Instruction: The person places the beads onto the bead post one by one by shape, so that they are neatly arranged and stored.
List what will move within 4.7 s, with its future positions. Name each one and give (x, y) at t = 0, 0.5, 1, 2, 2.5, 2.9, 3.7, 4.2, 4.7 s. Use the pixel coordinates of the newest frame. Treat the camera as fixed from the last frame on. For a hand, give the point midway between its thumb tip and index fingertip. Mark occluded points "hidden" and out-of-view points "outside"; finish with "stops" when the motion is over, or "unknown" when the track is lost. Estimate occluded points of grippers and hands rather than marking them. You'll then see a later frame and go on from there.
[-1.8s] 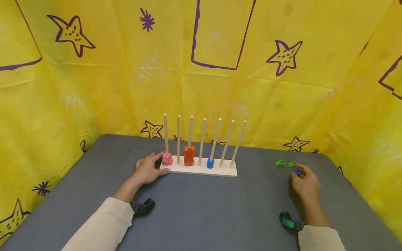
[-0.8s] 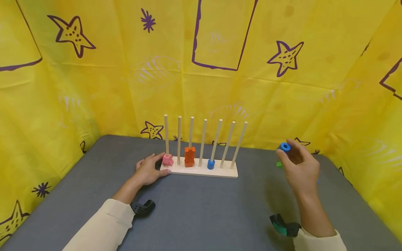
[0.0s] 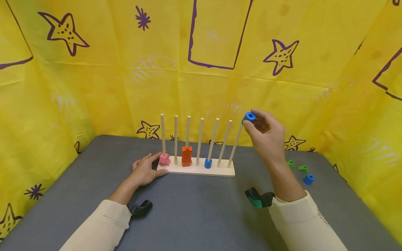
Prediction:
blue cylindrical bead: (249, 118) (228, 112) (220, 116) (215, 132) (212, 146) (210, 155) (209, 158) stops
right hand: (246, 116) (223, 110) (215, 115) (213, 128) (210, 144) (209, 151) (219, 149) (263, 143) (315, 147)

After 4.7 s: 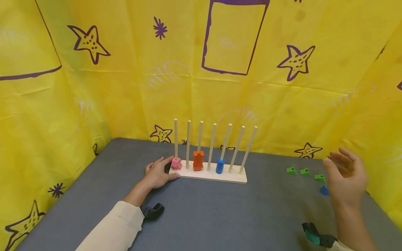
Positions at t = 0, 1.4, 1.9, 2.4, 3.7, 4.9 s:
blue cylindrical bead: (325, 190) (326, 189) (327, 176) (321, 161) (258, 118) (230, 124)
right hand: (333, 155) (327, 189) (326, 175) (320, 160) (256, 116) (227, 120)

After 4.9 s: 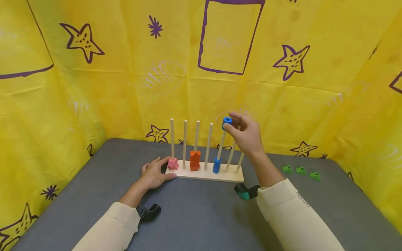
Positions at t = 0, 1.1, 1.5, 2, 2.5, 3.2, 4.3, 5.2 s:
blue cylindrical bead: (227, 123) (221, 150) (219, 155) stops
green triangular bead: (288, 169) (288, 169) (288, 169) (288, 169) (288, 169) (289, 169) (284, 143) (258, 123)
right hand: (224, 120) (220, 145) (224, 145) (251, 141) (291, 146) (288, 166) (285, 141) (259, 120)

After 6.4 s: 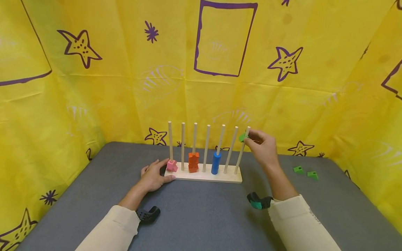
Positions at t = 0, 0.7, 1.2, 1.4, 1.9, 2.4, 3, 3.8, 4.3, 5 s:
green triangular bead: (243, 138) (239, 155) (237, 163) (236, 165) (235, 171) stops
right hand: (243, 136) (239, 153) (236, 162) (236, 164) (235, 169) (245, 159) (284, 140) (304, 152) (299, 162) (292, 172)

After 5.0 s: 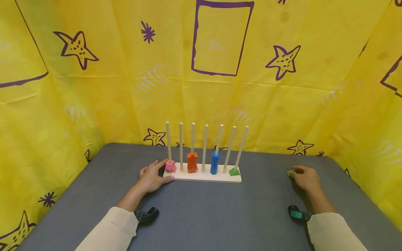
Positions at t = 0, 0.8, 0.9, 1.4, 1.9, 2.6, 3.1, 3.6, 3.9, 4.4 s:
green triangular bead: (291, 172) (291, 161) (291, 158) (288, 139) (267, 125) (247, 124) (245, 126) (242, 136) (241, 141) (238, 155)
right hand: (291, 171) (292, 159) (293, 156) (290, 137) (268, 122) (248, 121) (244, 122) (241, 133) (239, 140) (235, 154)

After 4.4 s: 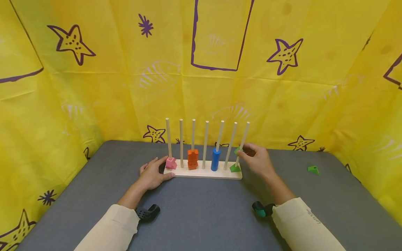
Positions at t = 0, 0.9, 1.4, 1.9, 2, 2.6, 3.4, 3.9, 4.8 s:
green triangular bead: (239, 151) (236, 164) stops
green triangular bead: (313, 169) (313, 169) (313, 169) (313, 169) (313, 169) (313, 169) (313, 169) (313, 168) (307, 163)
right hand: (236, 151) (234, 161) (245, 151) (281, 136) (293, 133) (320, 140) unknown

